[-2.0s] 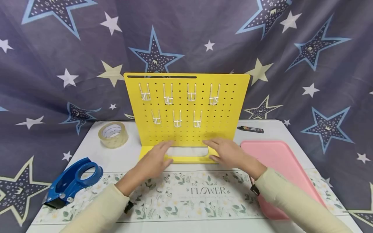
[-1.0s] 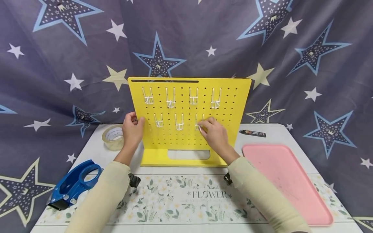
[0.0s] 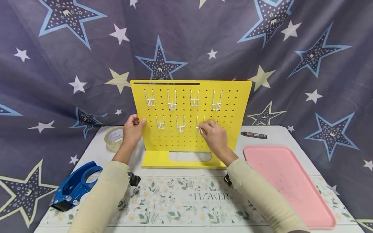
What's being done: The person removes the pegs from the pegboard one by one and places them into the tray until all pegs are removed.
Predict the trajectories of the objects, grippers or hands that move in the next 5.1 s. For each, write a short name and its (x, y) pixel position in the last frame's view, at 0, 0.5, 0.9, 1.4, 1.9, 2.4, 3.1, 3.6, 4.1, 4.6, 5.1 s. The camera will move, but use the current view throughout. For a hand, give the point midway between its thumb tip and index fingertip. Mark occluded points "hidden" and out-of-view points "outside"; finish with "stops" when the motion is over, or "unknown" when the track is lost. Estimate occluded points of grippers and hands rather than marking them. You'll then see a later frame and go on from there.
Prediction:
white wire peg hook: (200, 126) (203, 126) (223, 129) (247, 142) (254, 155) stops
right hand: (196, 127) (199, 127) (219, 131) (244, 142) (250, 154) (248, 156) (255, 148) (248, 135) (218, 132) (188, 131) (178, 127)

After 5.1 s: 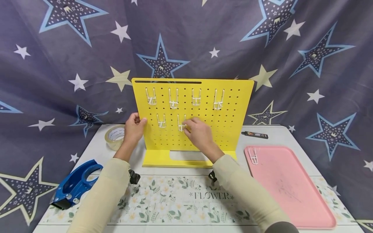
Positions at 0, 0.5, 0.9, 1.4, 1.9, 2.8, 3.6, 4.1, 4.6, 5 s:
white wire peg hook: (181, 124) (181, 124) (181, 125) (181, 125) (181, 124) (181, 124) (214, 128) (252, 132) (269, 145) (266, 157)
right hand: (179, 126) (177, 126) (177, 126) (177, 126) (177, 125) (177, 125) (209, 129) (247, 132) (264, 145) (261, 155)

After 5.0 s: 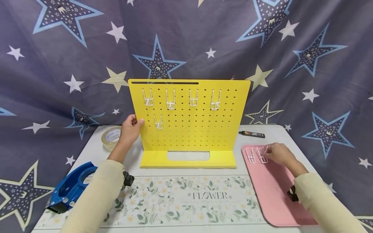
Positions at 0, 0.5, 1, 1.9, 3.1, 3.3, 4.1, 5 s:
right hand: (258, 154) (258, 155) (262, 151) (240, 132) (162, 126) (157, 124) (154, 124) (154, 125)

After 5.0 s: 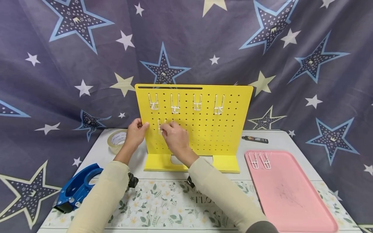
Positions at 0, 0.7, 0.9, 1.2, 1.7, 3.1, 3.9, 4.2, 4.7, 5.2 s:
white wire peg hook: (161, 127) (191, 134) (204, 135) (222, 135) (253, 136) (275, 159) stops
right hand: (159, 128) (188, 135) (201, 136) (219, 135) (249, 135) (271, 159) (278, 153) (278, 142) (260, 128) (235, 113)

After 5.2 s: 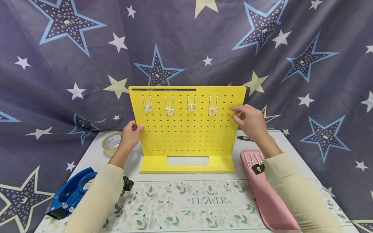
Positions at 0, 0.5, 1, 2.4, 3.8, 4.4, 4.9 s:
white wire peg hook: (213, 107) (212, 107) (212, 108) (241, 114) (284, 152) (281, 160) (281, 161)
right hand: (229, 113) (211, 108) (209, 109) (237, 116) (279, 151) (278, 160) (278, 161)

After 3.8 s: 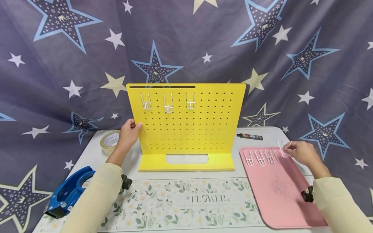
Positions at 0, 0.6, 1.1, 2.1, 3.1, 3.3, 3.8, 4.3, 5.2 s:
white wire peg hook: (284, 150) (280, 158) stops
right hand: (279, 149) (278, 158) (278, 159) (281, 138) (222, 112) (210, 110) (191, 104) (187, 103) (186, 102)

